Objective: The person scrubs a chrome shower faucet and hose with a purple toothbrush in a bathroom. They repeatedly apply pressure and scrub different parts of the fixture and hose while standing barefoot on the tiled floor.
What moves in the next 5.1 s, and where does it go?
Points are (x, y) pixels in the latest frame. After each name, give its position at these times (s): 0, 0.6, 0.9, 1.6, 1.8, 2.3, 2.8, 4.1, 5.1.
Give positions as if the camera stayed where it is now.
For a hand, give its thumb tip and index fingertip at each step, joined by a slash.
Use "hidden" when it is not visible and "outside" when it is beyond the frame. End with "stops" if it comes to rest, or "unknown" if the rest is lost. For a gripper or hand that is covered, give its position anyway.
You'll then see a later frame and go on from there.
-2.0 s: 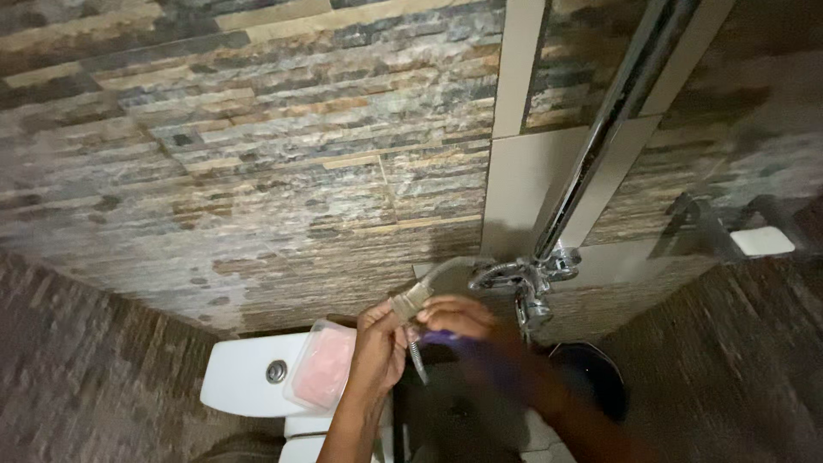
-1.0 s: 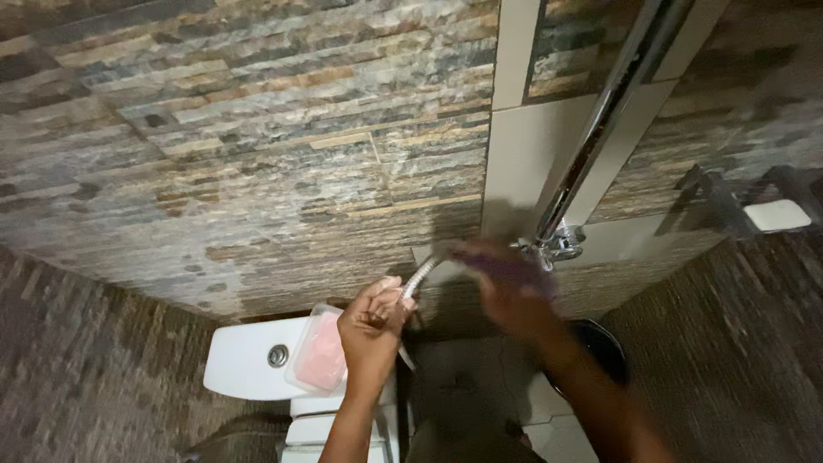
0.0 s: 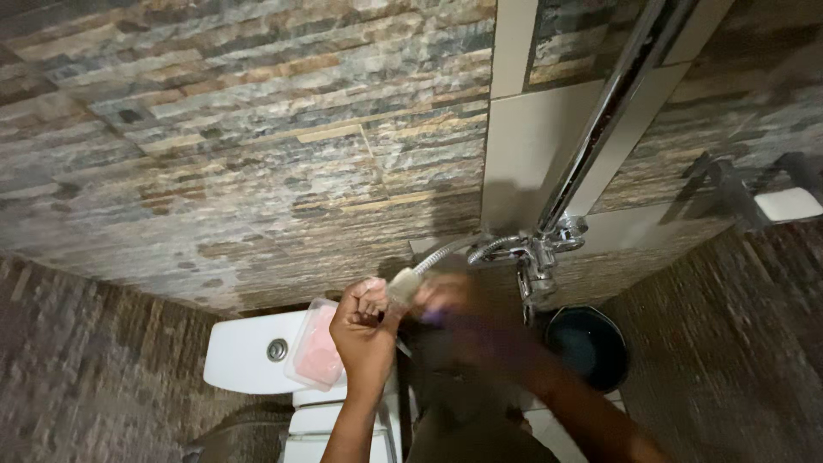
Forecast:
purple-handled brush: (450, 319) (482, 277) (504, 258) (470, 305) (479, 288) (440, 332) (478, 293) (496, 252) (525, 285)
chrome flexible shower hose: (417, 271) (406, 286) (405, 286) (405, 284) (407, 283) (417, 273) (404, 286) (399, 296) (419, 306)
left hand: (402, 300)/(384, 282) (401, 300)/(387, 279) (401, 298)/(386, 279) (393, 298)/(388, 277) (396, 294)/(394, 273) (392, 299)/(389, 276) (392, 294)/(388, 273) (387, 304)/(379, 282) (408, 322)/(421, 305)
right hand: (451, 309)/(434, 305) (470, 276)/(454, 270) (480, 271)/(470, 254) (462, 307)/(446, 292) (468, 288)/(447, 276) (433, 331)/(424, 319) (466, 292)/(448, 279) (480, 256)/(477, 246) (497, 286)/(507, 267)

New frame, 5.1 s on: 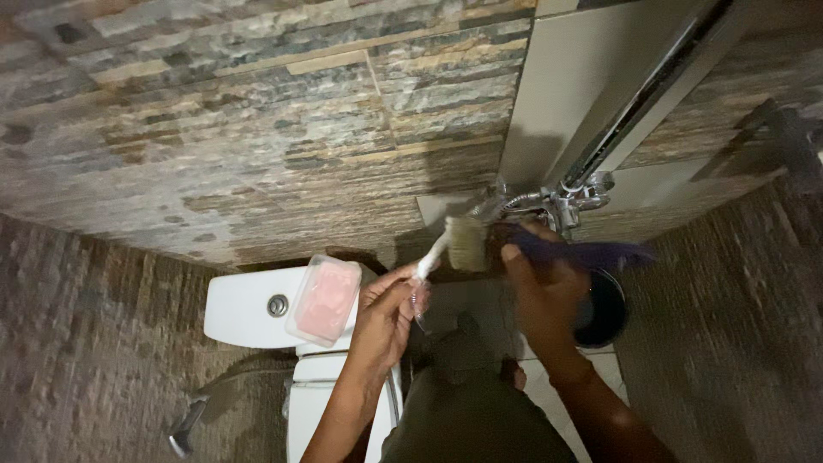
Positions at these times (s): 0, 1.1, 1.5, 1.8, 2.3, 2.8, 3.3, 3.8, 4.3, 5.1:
purple-handled brush: (540, 247) (499, 302) (519, 278) (504, 284) (526, 245) (524, 285) (497, 296) (487, 256) (530, 165) (441, 280)
chrome flexible shower hose: (423, 268) (431, 251) (422, 262) (419, 264) (421, 261) (422, 257) (433, 246) (422, 260) (422, 265) (422, 250)
left hand: (412, 284)/(426, 267) (407, 280)/(416, 283) (410, 279)/(415, 284) (407, 278)/(416, 280) (408, 278)/(420, 273) (411, 271)/(421, 269) (407, 271)/(412, 279) (407, 273)/(420, 267) (421, 283)/(420, 272) (413, 283)/(397, 263)
right hand: (510, 249)/(521, 228) (467, 295)/(465, 275) (489, 286)/(485, 264) (479, 281)/(475, 262) (495, 257)/(491, 242) (495, 285)/(493, 259) (471, 289)/(460, 275) (465, 252)/(456, 242) (516, 186)/(516, 169) (446, 288)/(430, 268)

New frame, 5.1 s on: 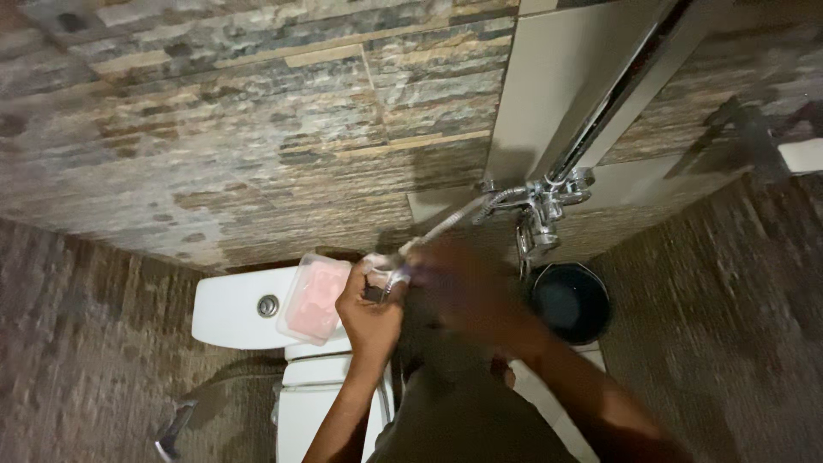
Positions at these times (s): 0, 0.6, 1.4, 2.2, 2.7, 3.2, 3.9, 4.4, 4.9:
purple-handled brush: (431, 278) (482, 207) (577, 297) (533, 250) (502, 250) (532, 233) (490, 254) (530, 219) (515, 234)
chrome flexible shower hose: (411, 248) (410, 235) (483, 226) (475, 229) (475, 227) (479, 230) (499, 212) (484, 227) (485, 227)
left hand: (403, 281)/(387, 261) (406, 246)/(411, 252) (498, 233)/(491, 239) (480, 234)/(491, 241) (480, 229)/(487, 242) (479, 240)/(487, 236) (489, 243)/(485, 233) (493, 246)/(477, 241) (488, 247)/(480, 239)
right hand: (435, 285)/(419, 265) (480, 228)/(462, 216) (554, 292)/(568, 273) (531, 257)/(533, 234) (525, 260)/(501, 230) (523, 239)/(527, 210) (503, 267)/(482, 235) (538, 240)/(528, 205) (515, 240)/(501, 210)

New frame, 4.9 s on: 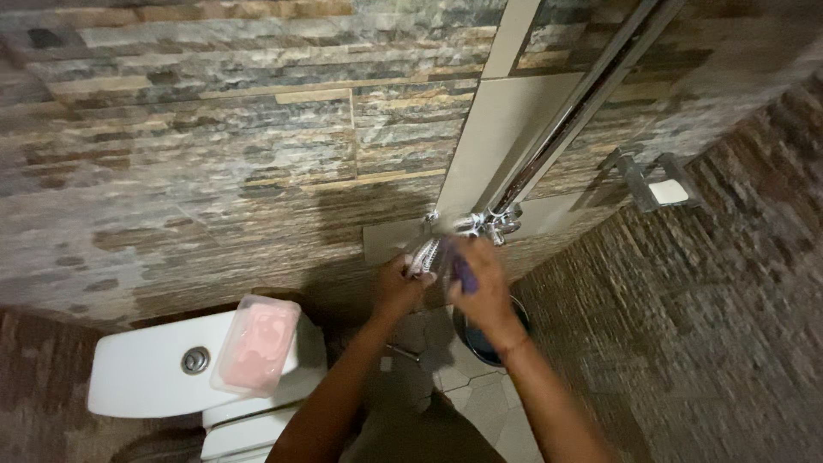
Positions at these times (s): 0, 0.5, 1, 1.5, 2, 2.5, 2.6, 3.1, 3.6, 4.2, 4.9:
purple-handled brush: (458, 261) (470, 264) (486, 276) (467, 284) (518, 310) (513, 275) (486, 254) (454, 273) (458, 261) (466, 293) (483, 271)
chrome flexible shower hose: (426, 257) (436, 237) (421, 248) (422, 245) (430, 245) (444, 260) (441, 259) (434, 255) (434, 264) (422, 250) (414, 244)
left hand: (431, 276)/(422, 269) (428, 262)/(419, 241) (423, 257)/(423, 251) (425, 257)/(421, 249) (417, 261)/(419, 246) (441, 276)/(442, 263) (426, 281)/(430, 266) (431, 275)/(430, 266) (437, 285)/(434, 270) (420, 265)/(422, 263) (406, 247)/(413, 245)
right hand: (458, 267)/(444, 240) (447, 265)/(450, 249) (473, 277)/(479, 268) (451, 288)/(454, 283) (501, 315)/(513, 345) (492, 268)/(497, 245) (487, 253)/(475, 224) (456, 278)/(447, 265) (453, 269)/(449, 257) (445, 293)/(450, 271) (472, 273)/(475, 248)

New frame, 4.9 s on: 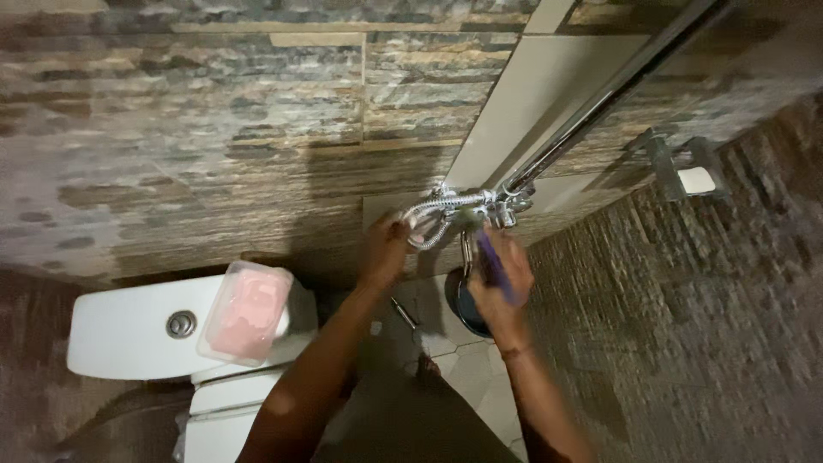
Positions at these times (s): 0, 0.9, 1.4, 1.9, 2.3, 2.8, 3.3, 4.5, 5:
purple-handled brush: (489, 253) (470, 270) (475, 260) (465, 271) (458, 255) (469, 261) (494, 243) (451, 269) (465, 256)
chrome flexible shower hose: (415, 219) (422, 212) (423, 216) (422, 215) (423, 215) (427, 227) (432, 232) (421, 225) (418, 225)
left hand: (407, 221)/(415, 219) (418, 224)/(420, 229) (415, 224)/(414, 228) (414, 226)/(418, 226) (398, 222)/(413, 220) (423, 240)/(430, 236) (430, 248)/(423, 235) (418, 233)/(419, 228) (413, 233)/(421, 231)
right hand: (477, 254)/(482, 228) (446, 266)/(453, 247) (457, 258)/(461, 243) (443, 269)/(445, 257) (441, 253)/(441, 238) (448, 241)/(444, 230) (476, 226)/(485, 206) (450, 259)/(446, 240) (457, 249)/(456, 235)

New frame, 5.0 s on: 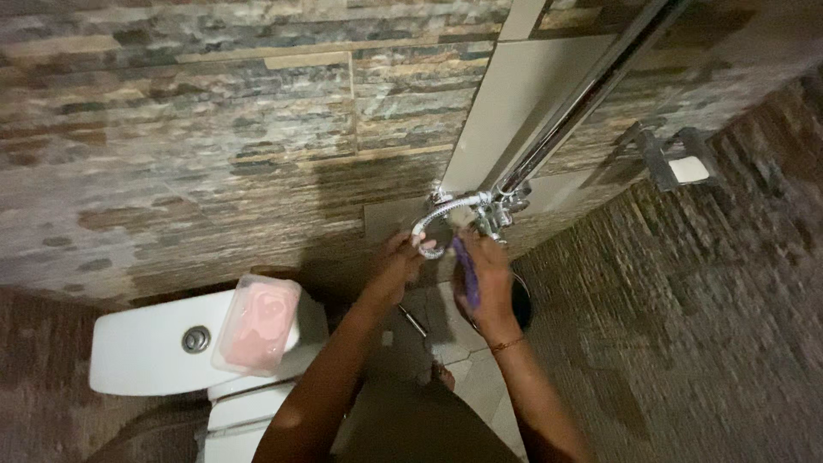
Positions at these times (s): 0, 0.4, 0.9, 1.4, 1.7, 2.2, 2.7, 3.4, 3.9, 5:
purple-handled brush: (465, 258) (471, 264) (482, 274) (527, 302) (569, 329) (536, 312) (516, 240) (514, 233) (474, 226) (469, 271)
chrome flexible shower hose: (419, 231) (419, 225) (421, 228) (454, 238) (461, 237) (465, 231) (460, 244) (452, 242) (452, 241) (443, 226)
left hand: (415, 239)/(422, 237) (414, 236)/(418, 238) (416, 231)/(425, 237) (449, 252)/(459, 247) (470, 253)/(456, 246) (474, 258)/(464, 251) (470, 263)/(458, 257) (459, 263)/(448, 254) (457, 262)/(445, 257) (405, 232)/(425, 230)
right hand: (456, 252)/(455, 238) (449, 256)/(458, 243) (461, 268)/(462, 253) (498, 291)/(502, 281) (549, 315)/(557, 312) (507, 298)/(507, 275) (496, 237)/(498, 223) (484, 241)/(481, 228) (465, 230)/(465, 209) (450, 267)/(449, 247)

